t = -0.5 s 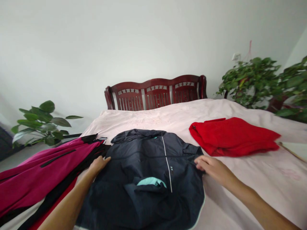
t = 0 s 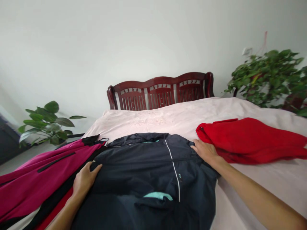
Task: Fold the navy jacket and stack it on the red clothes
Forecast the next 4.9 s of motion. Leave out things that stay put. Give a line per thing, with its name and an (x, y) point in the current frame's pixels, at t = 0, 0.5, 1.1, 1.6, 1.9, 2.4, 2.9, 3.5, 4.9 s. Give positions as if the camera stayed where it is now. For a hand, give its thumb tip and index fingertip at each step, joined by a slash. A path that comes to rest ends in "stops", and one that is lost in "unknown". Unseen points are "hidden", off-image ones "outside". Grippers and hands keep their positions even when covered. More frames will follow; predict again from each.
navy jacket with teal panels and white stripes: (149, 179) (150, 180) (149, 186) (145, 189) (143, 194) (145, 192) (150, 173) (151, 172) (152, 166)
left hand: (103, 163)/(97, 164) (128, 177)/(129, 165) (102, 191)/(102, 179) (90, 210)/(89, 197) (81, 214)/(80, 216) (91, 199)/(94, 195) (128, 189)/(129, 176) (104, 156)/(100, 155) unknown
right hand: (192, 146)/(194, 144) (171, 160)/(169, 150) (186, 165)/(185, 154) (194, 175)/(190, 166) (197, 179)/(191, 172) (193, 174)/(192, 179) (153, 135)/(152, 131) (159, 155)/(154, 157) (151, 126)/(151, 124)

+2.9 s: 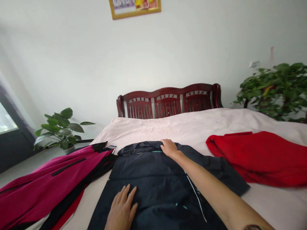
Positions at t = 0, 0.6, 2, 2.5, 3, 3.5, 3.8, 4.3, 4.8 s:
navy jacket with teal panels and white stripes: (158, 187) (160, 186) (160, 180) (161, 185) (160, 183) (162, 184) (162, 185) (162, 194) (158, 205)
left hand: (135, 204)/(136, 188) (113, 165)/(109, 163) unknown
right hand: (162, 145)/(160, 142) (168, 168)/(162, 169) (160, 136)/(159, 134) (183, 160)/(180, 154) (170, 148)/(170, 143) (156, 147)/(156, 144) (160, 158)/(158, 154) (206, 179)/(204, 168) (227, 179)/(226, 173)

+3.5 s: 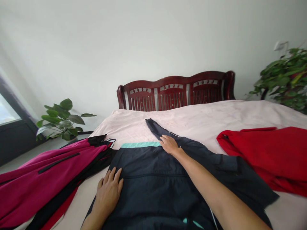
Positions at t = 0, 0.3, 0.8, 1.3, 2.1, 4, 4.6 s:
navy jacket with teal panels and white stripes: (166, 184) (165, 185) (165, 197) (161, 211) (160, 210) (163, 203) (170, 202)
left hand: (120, 180)/(121, 169) (121, 179)/(121, 169) (121, 181)/(120, 169) (101, 192)/(102, 191) (101, 191)/(98, 196) unknown
right hand: (159, 143)/(159, 139) (163, 155)/(161, 150) (219, 183)/(216, 169) (248, 186)/(245, 178) (242, 174)/(240, 176) (218, 223)/outside outside

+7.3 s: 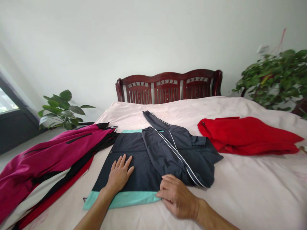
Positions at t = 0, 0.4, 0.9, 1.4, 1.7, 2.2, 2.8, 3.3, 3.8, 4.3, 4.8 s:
right hand: (163, 199)/(159, 199) (163, 197)/(159, 199) (163, 197)/(158, 199) (163, 196)/(158, 197) (162, 197)/(158, 197) (162, 196)/(158, 197) (162, 196)/(158, 197) (159, 196)/(158, 196) (160, 194)/(158, 196) (160, 194)/(157, 193) (174, 169)/(171, 157)

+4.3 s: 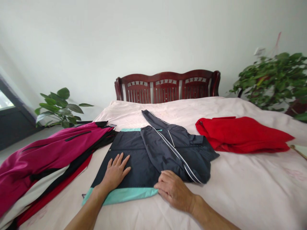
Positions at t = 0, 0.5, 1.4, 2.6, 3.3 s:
navy jacket with teal panels and white stripes: (152, 160) (153, 160) (154, 148) (156, 148) (159, 148)
left hand: (128, 167)/(129, 156) (98, 199)/(108, 174) (104, 154)/(105, 155) (144, 149)/(147, 149) (160, 138)/(167, 137)
right hand: (158, 189)/(156, 189) (172, 166)/(169, 155) (183, 144)/(181, 141) (181, 150)/(184, 147) (181, 153)/(178, 153)

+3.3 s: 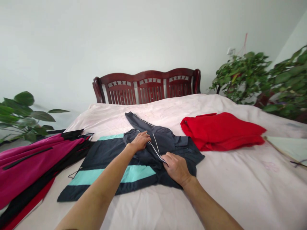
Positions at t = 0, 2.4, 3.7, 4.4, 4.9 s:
navy jacket with teal panels and white stripes: (141, 157) (136, 161) (134, 161) (132, 163) (131, 163)
left hand: (144, 144)/(151, 141) (84, 179)/(77, 181) unknown
right hand: (166, 160)/(163, 161) (181, 165)/(176, 162) (181, 168)/(177, 166) (185, 167)/(179, 167) (174, 161)/(168, 154)

